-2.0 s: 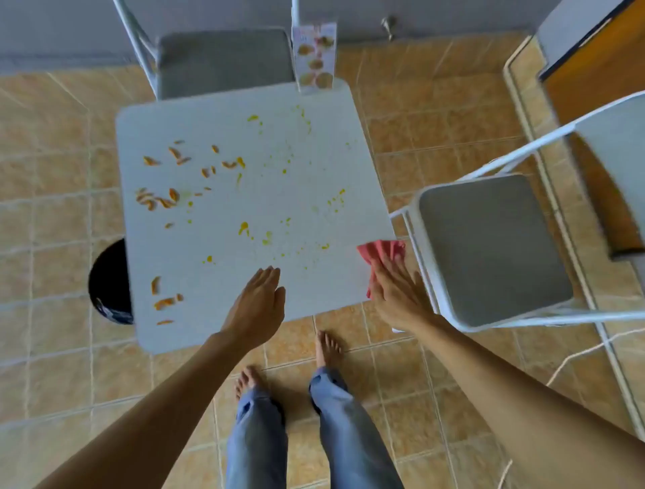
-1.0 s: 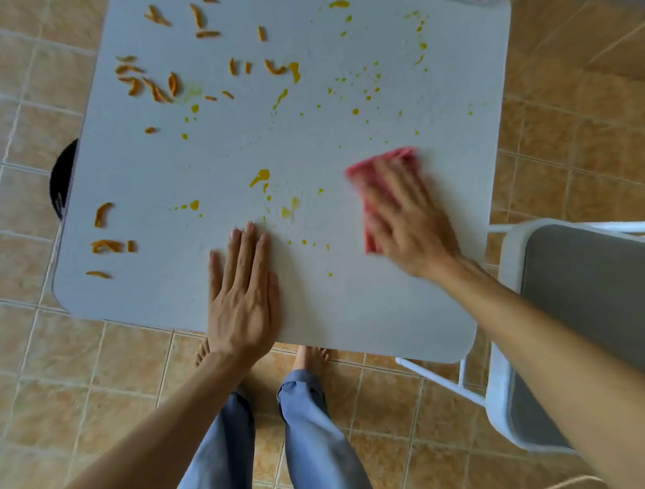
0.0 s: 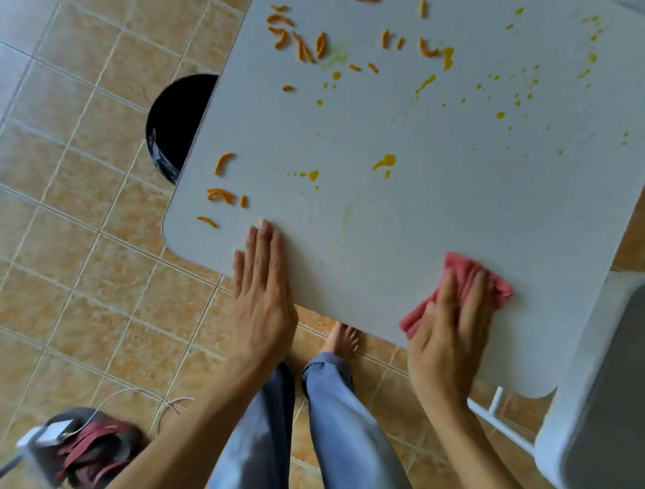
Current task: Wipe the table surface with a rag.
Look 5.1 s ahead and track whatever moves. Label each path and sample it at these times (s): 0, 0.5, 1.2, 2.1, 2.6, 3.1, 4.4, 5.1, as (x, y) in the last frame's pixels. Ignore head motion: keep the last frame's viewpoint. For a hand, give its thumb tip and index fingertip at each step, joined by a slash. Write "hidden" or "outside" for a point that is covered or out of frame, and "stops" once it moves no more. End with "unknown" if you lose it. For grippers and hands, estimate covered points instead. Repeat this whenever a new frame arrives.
pink rag: (459, 292) (381, 167) (340, 211) (434, 185) (612, 154) (619, 91) (534, 20) outside
left hand: (268, 283)/(265, 232) (229, 283)/(230, 232) (209, 298)/(219, 241) (381, 192)/(394, 152) (448, 155)/(442, 116) (447, 157)/(442, 115) (448, 153)/(444, 113) (348, 142)/(330, 105)
right hand: (439, 306)/(455, 273) (355, 175)/(375, 141) (317, 216)/(338, 182) (419, 207)/(417, 160) (580, 159)/(615, 118) (585, 87)/(619, 61) (530, 10)/outside outside

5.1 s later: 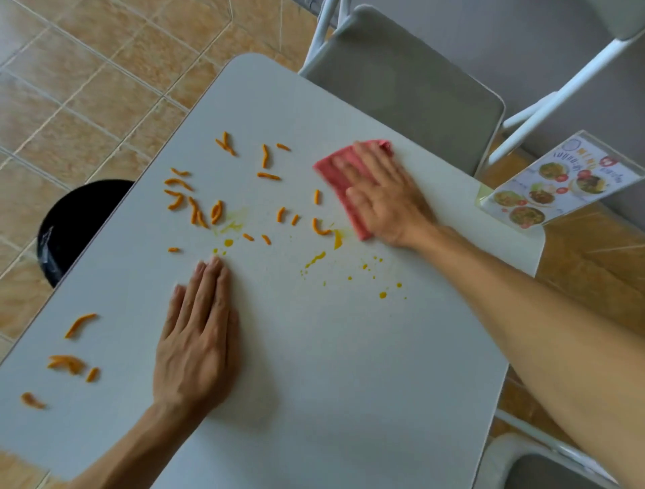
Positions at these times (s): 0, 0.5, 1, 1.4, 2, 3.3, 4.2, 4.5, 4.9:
pink rag: (358, 181) (425, 285) (362, 220) (323, 201) (249, 237) (307, 218) (287, 117) (410, 185) (426, 272)
orange food scraps: (207, 212) (207, 212) (207, 212) (210, 211) (191, 216) (178, 221) stops
left hand: (227, 314)/(215, 272) (224, 313)/(214, 272) (225, 311)/(215, 270) (225, 312)/(217, 270) (174, 332)/(157, 284) (235, 263)/(217, 223) (241, 270)/(225, 230) stops
right hand: (351, 189)/(344, 158) (412, 281)/(436, 268) (344, 214)/(368, 198) (304, 199)/(332, 182) (234, 242)/(265, 215) (299, 226)/(301, 192) (265, 146)/(270, 92) (371, 221)/(407, 163) (405, 274)/(435, 254)

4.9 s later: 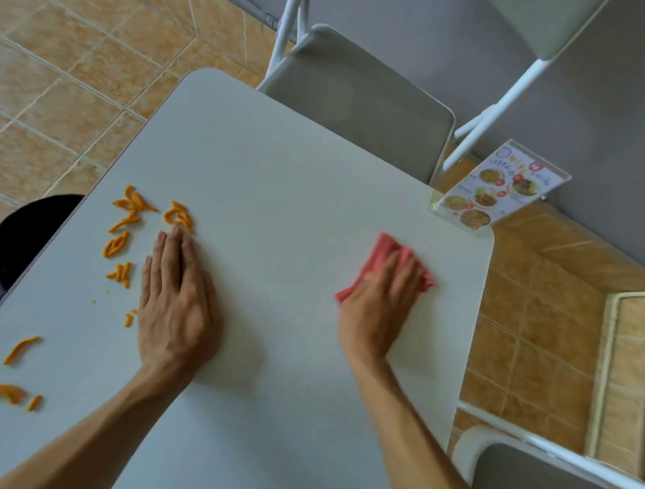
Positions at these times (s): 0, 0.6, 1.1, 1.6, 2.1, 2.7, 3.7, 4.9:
pink rag: (386, 272) (273, 378) (282, 393) outside outside (145, 421) (81, 336) (268, 240)
orange food scraps: (131, 234) (131, 234) (131, 234) (131, 234) (131, 234) (131, 234) (107, 248) (107, 257)
left hand: (199, 276)/(179, 238) (185, 295)/(171, 249) (128, 448)/(131, 395) (197, 454)/(205, 402) outside/(154, 431) outside outside (56, 315)/(24, 274)
right hand: (366, 275)/(393, 255) (255, 399)/(267, 350) (266, 412)/(281, 365) outside outside/(333, 473) (131, 450)/(143, 390) (58, 356)/(103, 306) (254, 249)/(282, 225)

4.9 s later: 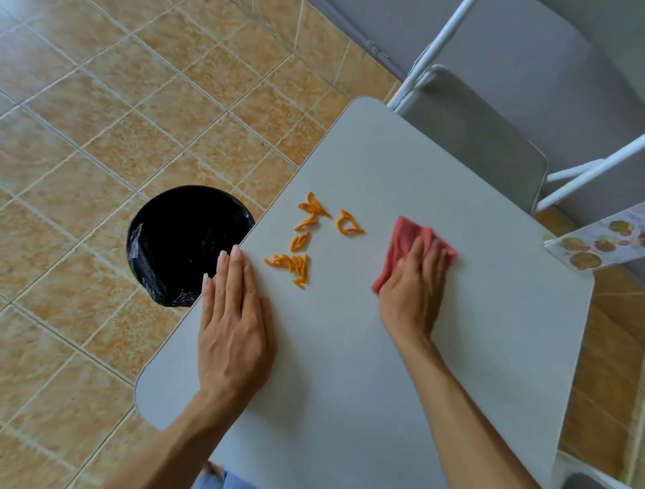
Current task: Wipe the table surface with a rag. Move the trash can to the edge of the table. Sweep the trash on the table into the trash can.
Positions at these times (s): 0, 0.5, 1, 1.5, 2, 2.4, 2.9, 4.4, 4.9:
pink rag: (413, 257) (346, 223) (387, 272) (336, 319) (336, 319) (336, 319) (336, 319) (287, 251) (327, 286)
black round trash can: (190, 245) (190, 245) (190, 245) (190, 245) (190, 245) (175, 232) (145, 205) (231, 234) (228, 237)
orange food scraps: (306, 242) (306, 242) (306, 242) (306, 242) (306, 242) (306, 242) (306, 242) (262, 242) (219, 242)
left hand: (260, 298)/(238, 259) (259, 301)/(238, 261) (254, 302)/(237, 265) (164, 252)/(184, 231) (115, 217)/(132, 180) (130, 222)/(142, 186) (76, 202)/(94, 154) (167, 250)/(191, 192) (168, 253)/(191, 195)
right hand: (405, 264)/(421, 245) (344, 239)/(348, 201) (375, 289)/(398, 262) (176, 231)/(185, 212) (205, 240)/(231, 235) (208, 257)/(231, 246) (196, 249)/(221, 212) (289, 243)/(307, 220) (332, 277)/(350, 253)

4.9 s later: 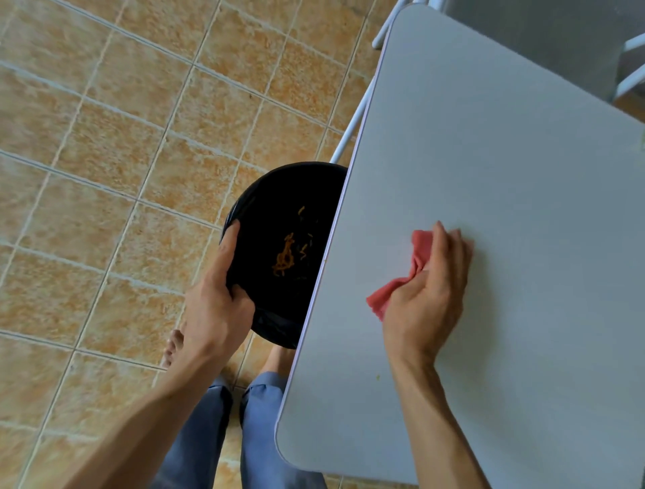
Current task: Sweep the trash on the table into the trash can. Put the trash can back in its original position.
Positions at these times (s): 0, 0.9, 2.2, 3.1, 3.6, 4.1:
pink rag: (418, 272) (312, 226) (381, 275) (381, 275) (381, 275) (381, 251)
black round trash can: (294, 252) (296, 250) (260, 243) (196, 236) (199, 230) (199, 230)
left hand: (237, 291)/(237, 218) (242, 299)/(230, 230) (192, 294)/(169, 225) (144, 259)/(121, 219) (149, 262)/(136, 217) (264, 265)/(263, 217)
right hand: (435, 270)/(442, 233) (314, 248)/(306, 200) (292, 238)/(293, 202) (255, 242)/(257, 209) (232, 232)/(238, 204) (378, 239)/(406, 212)

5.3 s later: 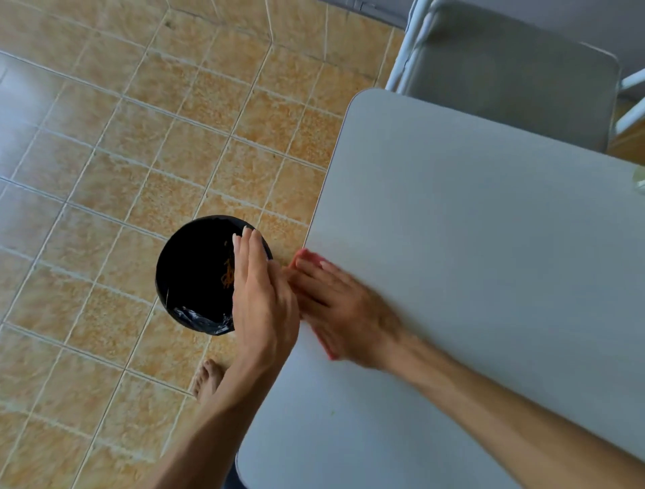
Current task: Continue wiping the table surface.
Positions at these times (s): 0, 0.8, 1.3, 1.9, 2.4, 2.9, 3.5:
pink rag: (321, 297) (374, 200) (420, 256) (393, 297) (296, 334) (247, 478) outside
left hand: (269, 260)/(249, 226) (358, 300)/(341, 261) (358, 299)/(341, 260) (316, 311)/(309, 275) (241, 474)/(247, 423) (178, 472)/(181, 413) outside
right hand: (308, 303)/(287, 278) (374, 211)/(361, 189) (425, 278)/(416, 240) (377, 320)/(387, 275) (308, 365)/(275, 327) outside/(206, 488) outside

